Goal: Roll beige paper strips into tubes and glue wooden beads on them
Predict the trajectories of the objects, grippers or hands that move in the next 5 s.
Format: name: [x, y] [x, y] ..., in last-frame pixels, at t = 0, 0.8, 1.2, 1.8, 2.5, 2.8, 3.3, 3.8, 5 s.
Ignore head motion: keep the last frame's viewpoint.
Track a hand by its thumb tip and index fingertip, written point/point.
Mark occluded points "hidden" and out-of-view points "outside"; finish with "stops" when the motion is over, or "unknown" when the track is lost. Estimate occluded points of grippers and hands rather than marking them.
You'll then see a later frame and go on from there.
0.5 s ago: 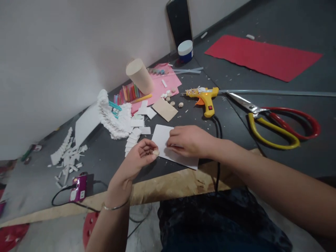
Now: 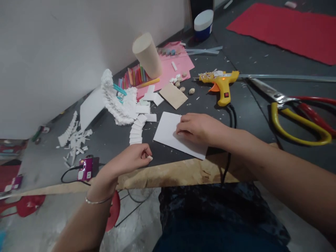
small wooden bead: [150, 158] [150, 158] [151, 151] [165, 137] [161, 129] [154, 106] [166, 81] hidden hidden
beige paper strip: [173, 95] [173, 95] [173, 95] [173, 95] [173, 95] [173, 95] [173, 95] [173, 95] [168, 88]
left hand: [151, 158]/[150, 158] [150, 159]/[151, 158] [151, 153]/[153, 151] [166, 140]/[160, 131] [162, 126]/[160, 123] [155, 105]/[150, 95] [167, 84]/[168, 80] [164, 87]/[172, 82] [158, 83]/[156, 85]
right hand: [180, 133]/[179, 135] [180, 132]/[178, 133] [181, 131]/[178, 134] [176, 135]/[169, 137] [178, 117]/[174, 119] [176, 119]/[172, 120] [179, 121]/[175, 108] [178, 121]/[176, 110] [178, 112]/[174, 100]

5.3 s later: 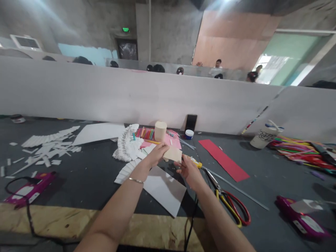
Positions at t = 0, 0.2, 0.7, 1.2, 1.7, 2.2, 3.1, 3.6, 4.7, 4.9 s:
beige paper strip: [173, 154] [174, 152] [175, 144] [172, 141] [174, 141] [174, 141] [176, 141] [175, 140] [174, 149] [173, 149]
left hand: [170, 146]/[167, 150] [173, 144]/[168, 147] [170, 149]/[167, 148] [161, 140]/[166, 140] [161, 141]/[163, 142] [160, 141]/[162, 143] [166, 139]/[164, 148] [167, 140]/[164, 147] [179, 149]/[175, 159] [178, 149]/[177, 157]
right hand: [184, 157]/[177, 154] [178, 150]/[177, 155] [183, 144]/[183, 148] [184, 142]/[187, 148] [189, 143]/[188, 144] [190, 144]/[186, 143] [192, 137]/[188, 144] [185, 141]/[186, 140] [181, 147]/[180, 145] [183, 145]/[182, 142]

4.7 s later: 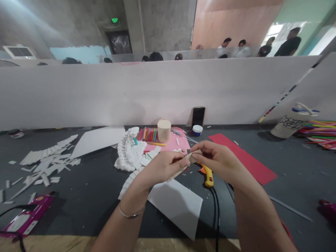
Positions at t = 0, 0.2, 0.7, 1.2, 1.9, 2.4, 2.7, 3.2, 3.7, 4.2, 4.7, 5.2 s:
beige paper strip: [185, 161] [183, 161] [184, 153] [186, 155] [185, 157] [187, 158] [187, 155] [187, 153] [184, 148] [184, 150] [186, 151] [188, 150]
left hand: [192, 161]/[187, 171] [191, 160]/[189, 168] [189, 152]/[184, 161] [187, 149]/[182, 162] [187, 150]/[183, 164] [189, 154]/[185, 167] [185, 155]/[183, 165] [184, 152]/[181, 161] [174, 148]/[175, 150] [172, 148]/[175, 147] [169, 150]/[177, 145] [168, 153]/[175, 156]
right hand: [193, 156]/[191, 152] [196, 153]/[193, 147] [194, 149]/[190, 150] [193, 149]/[194, 157] [189, 147]/[188, 154] [189, 146]/[191, 155] [197, 142]/[198, 151] [199, 140]/[199, 147] [197, 142]/[197, 148] [198, 149]/[196, 150] [205, 152]/[199, 149] [208, 151]/[209, 155]

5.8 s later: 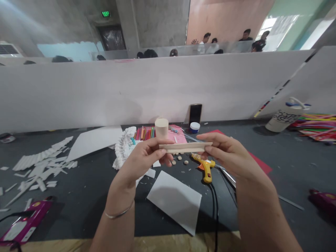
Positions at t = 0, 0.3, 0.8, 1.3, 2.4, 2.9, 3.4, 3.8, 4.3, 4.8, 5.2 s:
beige paper strip: [185, 148] [185, 151] [180, 161] [182, 163] [180, 160] [183, 160] [186, 160] [180, 157] [181, 151] [184, 155] [185, 155]
left hand: [167, 150]/[174, 144] [168, 154]/[177, 145] [181, 155]/[181, 152] [183, 159]/[181, 168] [178, 150]/[175, 146] [184, 158]/[180, 170] [179, 159]/[176, 170] [175, 160]/[172, 166] [166, 151]/[170, 148] [164, 157]/[172, 155] [164, 155]/[171, 158]
right hand: [205, 146]/[198, 138] [198, 150]/[193, 151] [187, 157]/[186, 161] [182, 156]/[183, 160] [189, 150]/[190, 155] [183, 155]/[184, 158] [190, 151]/[187, 146] [188, 150]/[191, 157] [197, 153]/[195, 150] [205, 151]/[202, 153] [206, 155]/[203, 159]

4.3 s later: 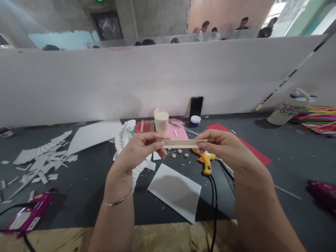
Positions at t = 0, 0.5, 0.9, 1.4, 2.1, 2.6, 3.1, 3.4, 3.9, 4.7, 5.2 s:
beige paper strip: [181, 143] [184, 146] [185, 147] [184, 142] [179, 149] [182, 155] [188, 157] [190, 147] [197, 148] [202, 138] [203, 138]
left hand: [165, 143]/[170, 140] [164, 149]/[172, 147] [164, 147]/[171, 149] [167, 144]/[170, 142] [170, 148]/[172, 149] [175, 153]/[176, 151] [189, 159]/[183, 168] [184, 149]/[184, 160] [192, 149]/[191, 162] [204, 151]/[200, 160] [197, 148]/[197, 159]
right hand: [198, 145]/[195, 142] [206, 143]/[202, 145] [206, 146]/[204, 150] [202, 144]/[196, 139] [190, 154]/[185, 153] [190, 158]/[194, 165] [190, 159]/[197, 166] [202, 140]/[202, 151] [197, 161]/[189, 142] [196, 141]/[201, 146] [201, 134]/[202, 139]

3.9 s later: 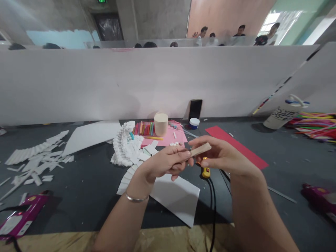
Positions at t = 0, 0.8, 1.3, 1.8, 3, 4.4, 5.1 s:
beige paper strip: [197, 150] [202, 141] [204, 140] [203, 137] [186, 137] [177, 190] [176, 189]
left hand: [192, 152]/[191, 165] [204, 154]/[200, 163] [197, 151]/[197, 162] [207, 156]/[191, 140] [174, 140]/[175, 136] [168, 189]/[169, 190] [167, 189]/[172, 188]
right hand: [198, 164]/[190, 145] [196, 144]/[201, 149] [201, 137]/[202, 142] [206, 131]/[205, 136] [198, 136]/[199, 138] [187, 188]/[186, 189] [187, 187]/[185, 190]

